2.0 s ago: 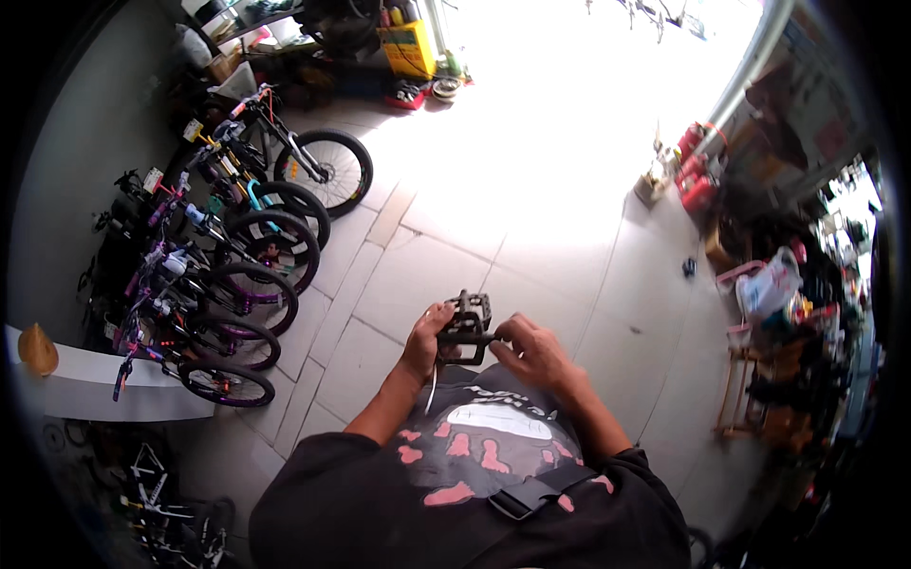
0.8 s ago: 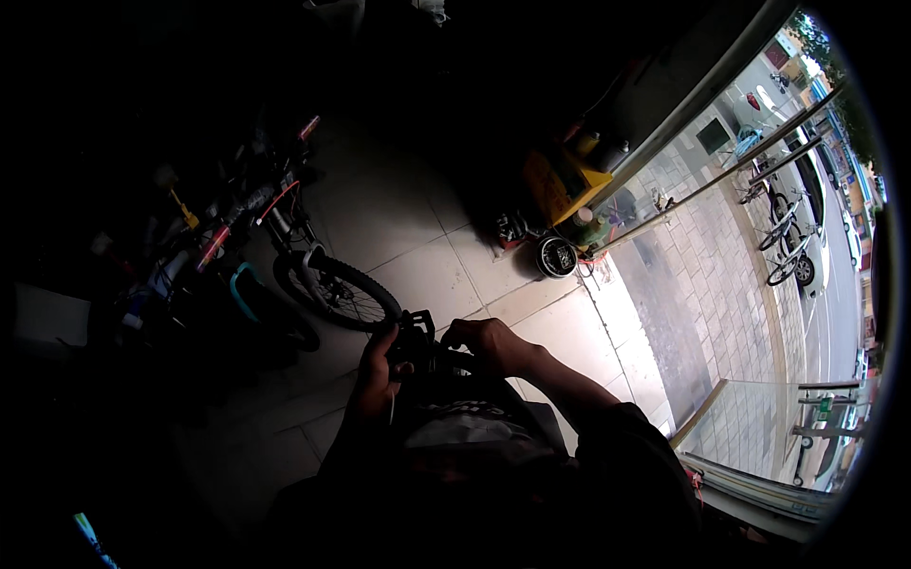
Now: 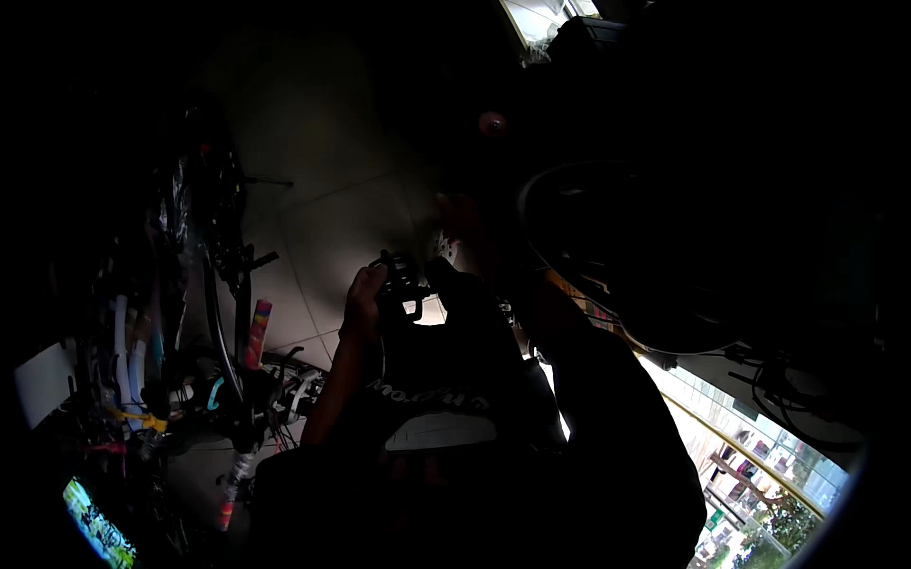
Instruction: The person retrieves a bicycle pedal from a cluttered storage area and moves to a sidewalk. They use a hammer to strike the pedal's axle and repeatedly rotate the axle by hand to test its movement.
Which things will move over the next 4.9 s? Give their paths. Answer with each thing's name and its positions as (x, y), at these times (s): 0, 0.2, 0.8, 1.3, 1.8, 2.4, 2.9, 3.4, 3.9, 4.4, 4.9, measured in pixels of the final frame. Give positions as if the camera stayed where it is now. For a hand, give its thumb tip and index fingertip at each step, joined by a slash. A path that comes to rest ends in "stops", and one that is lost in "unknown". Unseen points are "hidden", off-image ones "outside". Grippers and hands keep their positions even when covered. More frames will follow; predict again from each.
pair of black bicycle pedals tied together: (401, 282) (416, 240) (400, 172) (391, 239) (426, 278) (435, 255) (411, 314) (452, 380) (562, 490) (583, 494) (635, 487)
hammer with wooden handle: hidden hidden hidden hidden hidden hidden (452, 237) (478, 358) (585, 490) (599, 496) (648, 486)
left hand: (379, 267)/(391, 267) (397, 220)/(402, 228) (379, 156)/(386, 169) (364, 227)/(383, 234) (402, 270)/(415, 272) (412, 249)/(424, 251) (379, 306)/(400, 311) (435, 362)/(443, 363) (578, 484)/(567, 474) (608, 490)/(594, 483) (653, 484)/(641, 479)
right hand: (435, 202)/(438, 202) (450, 179)/(462, 187) (477, 148)/(479, 157) (460, 173)/(464, 176) (476, 153)/(499, 149) (471, 144)/(476, 151) (503, 273)/(493, 264) (477, 392)/(481, 391) (580, 485)/(578, 473) (592, 495)/(588, 489) (644, 487)/(637, 481)

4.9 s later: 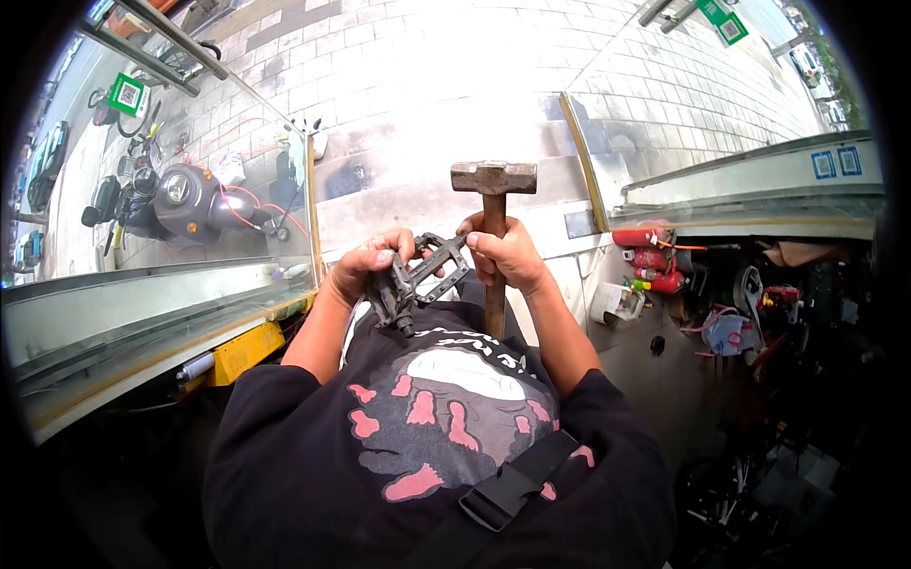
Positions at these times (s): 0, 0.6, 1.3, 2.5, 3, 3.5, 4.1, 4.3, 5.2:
pair of black bicycle pedals tied together: (417, 276) (400, 38) (376, 6) (282, 31) (261, 29) (222, 43) (240, 86) (231, 94) (264, 73)
hammer with wooden handle: (494, 211) (475, 24) outside (286, 12) (267, 10) (228, 26) (276, 35) (277, 42) (263, 70)
left hand: (384, 259)/(402, 263) (376, 24)/(391, 32) (357, 1)/(364, 6) (270, 37)/(279, 33) (259, 27)/(259, 33) (222, 46)/(224, 45) (236, 88)/(238, 89) (233, 92)/(234, 94) (265, 80)/(260, 80)
right hand: (468, 233)/(464, 236) (444, 33)/(446, 36) outside (286, 19)/(286, 21) (265, 17)/(267, 18) (225, 32)/(227, 33) (273, 39)/(276, 40) (275, 47)/(277, 48) (262, 72)/(266, 70)

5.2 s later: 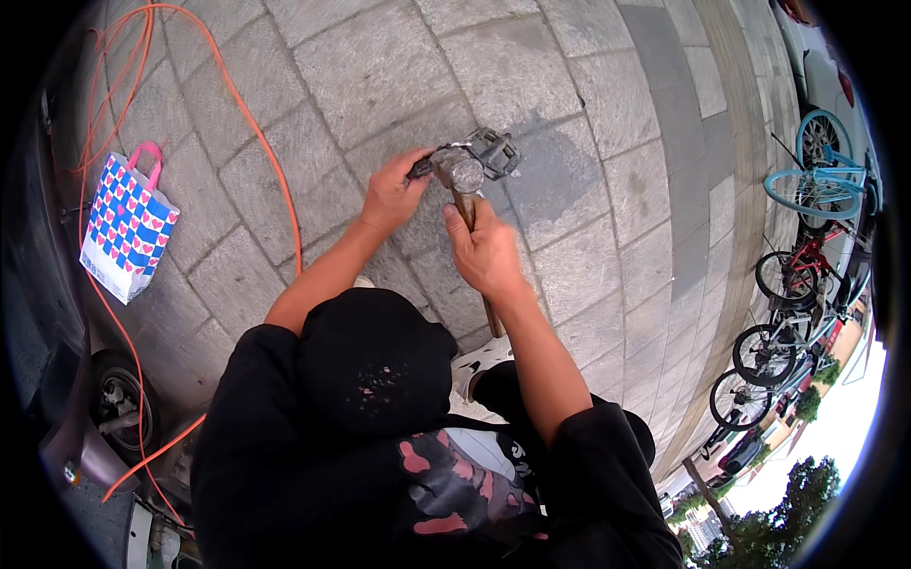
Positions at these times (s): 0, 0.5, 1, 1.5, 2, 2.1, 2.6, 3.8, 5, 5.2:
pair of black bicycle pedals tied together: (463, 155) (451, 160) (457, 163) (461, 168) (452, 159) (445, 166) (446, 162) (451, 145) (721, 221) (721, 233)
hammer with wooden handle: (464, 203) (517, 216) (523, 210) (525, 208) (493, 195) (488, 190) (496, 183) (493, 241) (576, 288) (576, 288)
left hand: (430, 175)/(429, 150) (440, 175)/(438, 150) (440, 176)/(442, 153) (443, 183)/(446, 161) (442, 172)/(446, 149) (440, 176)/(443, 152) (430, 174)/(436, 152) (441, 139)/(444, 139) (714, 229)/(706, 197) (719, 244)/(713, 210)
right hand: (450, 210)/(464, 214) (467, 219)/(473, 220) (481, 209)/(483, 216) (485, 203)/(488, 217) (467, 209)/(474, 213) (465, 188)/(477, 212) (469, 189)/(477, 212) (494, 250)/(513, 235) (719, 288)/(737, 271) (731, 292)/(716, 282)

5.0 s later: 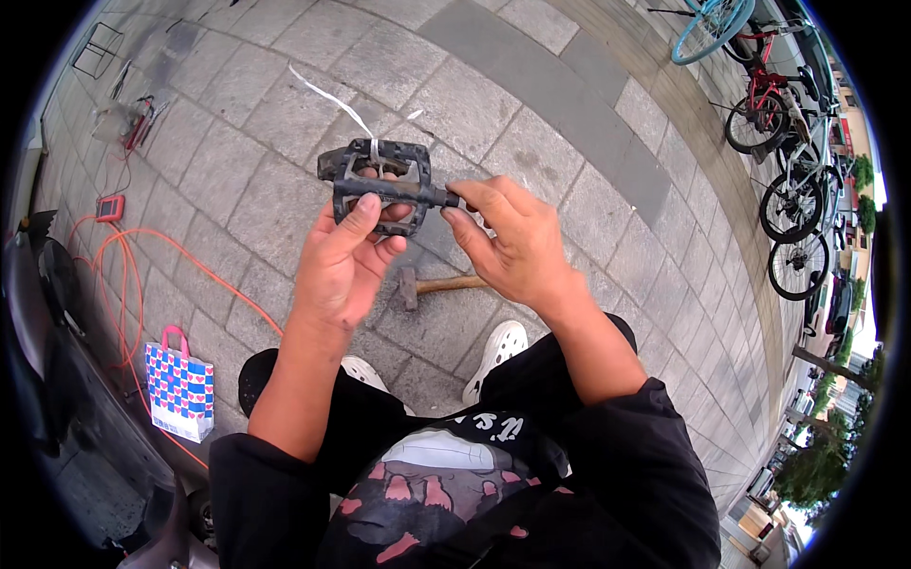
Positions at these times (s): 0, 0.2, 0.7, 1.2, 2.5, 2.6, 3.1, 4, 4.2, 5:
pair of black bicycle pedals tied together: (380, 185) (391, 190) (388, 187) (386, 184) (412, 166) (416, 165) (421, 161) (430, 161) (435, 161) (420, 180)
left hand: (368, 199)/(374, 176) (377, 204)/(384, 179) (376, 200)/(381, 177) (372, 197)/(378, 175) (371, 180)/(388, 161) (374, 179)/(391, 159) (385, 177)/(404, 156) (382, 177)/(406, 156) (386, 176)/(410, 155) (408, 196)/(407, 167)
right hand: (455, 216)/(459, 188) (464, 210)/(466, 209) (455, 213)/(465, 204) (455, 202)/(466, 203) (465, 205)/(476, 176) (466, 203)/(482, 178) (468, 181)/(487, 194) (472, 206)/(493, 177) (479, 206)/(495, 174) (498, 170)/(492, 230)

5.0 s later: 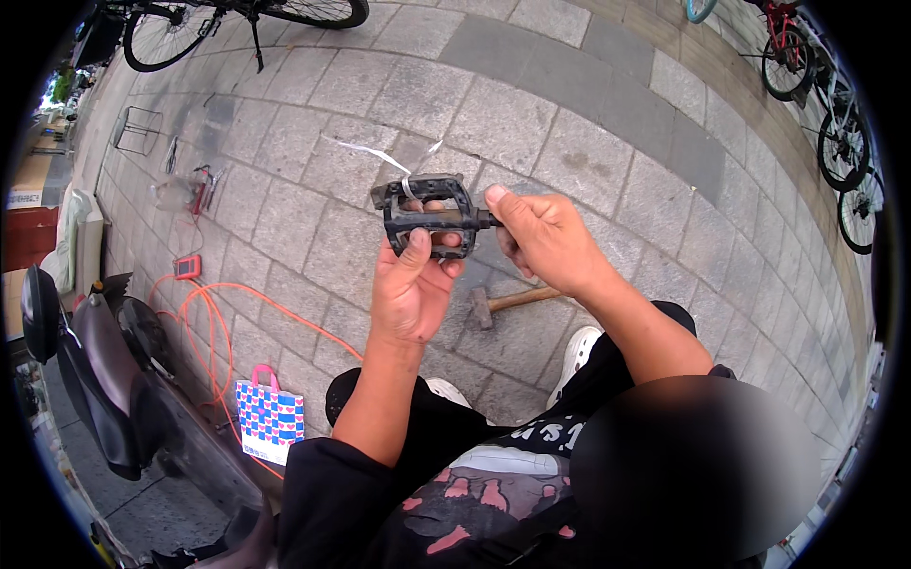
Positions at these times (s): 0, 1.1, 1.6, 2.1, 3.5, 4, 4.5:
pair of black bicycle pedals tied together: (427, 215) (427, 265) (415, 280) (408, 275) (410, 262) (380, 273) (430, 230)
left hand: (420, 231)/(417, 205) (396, 265)/(419, 247) (383, 296)/(402, 275) (377, 288)/(395, 264) (378, 277)/(393, 256) (345, 279)/(371, 259) (379, 229)/(409, 210)
right hand: (492, 192)/(502, 246) (502, 289)/(512, 273) (494, 266)/(499, 309) (485, 287)/(494, 288) (488, 245)/(490, 291) (448, 299)/(461, 271) (488, 239)/(498, 249)

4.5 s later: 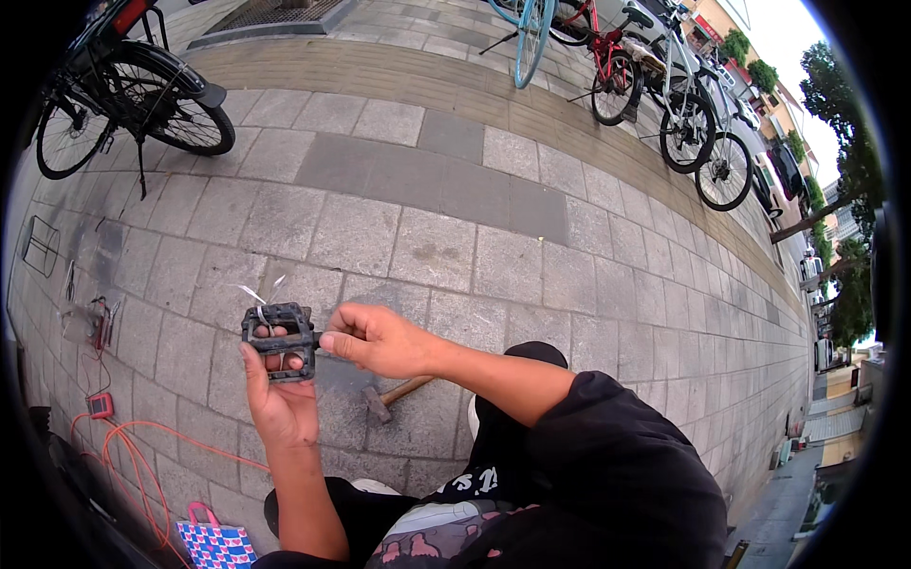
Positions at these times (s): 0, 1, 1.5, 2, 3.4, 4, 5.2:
pair of black bicycle pedals tied together: (279, 341) (253, 374) (261, 382) (247, 371) (245, 367) (267, 367) (288, 397)
hammer with wooden handle: (396, 395) (396, 395) (396, 395) (396, 395) (396, 395) (396, 395) (356, 416)
left hand: (240, 347)/(262, 328) (230, 396)/(237, 366) (236, 403)/(249, 375) (217, 378)/(236, 360) (217, 380)/(230, 360) (241, 359)/(271, 355) (291, 417)/(280, 413)
right hand: (324, 339)/(339, 347) (310, 363)/(313, 370) (322, 387)/(323, 383) (307, 377)/(313, 367) (299, 363)/(304, 366) (298, 365)/(314, 360) (369, 420)/(377, 409)

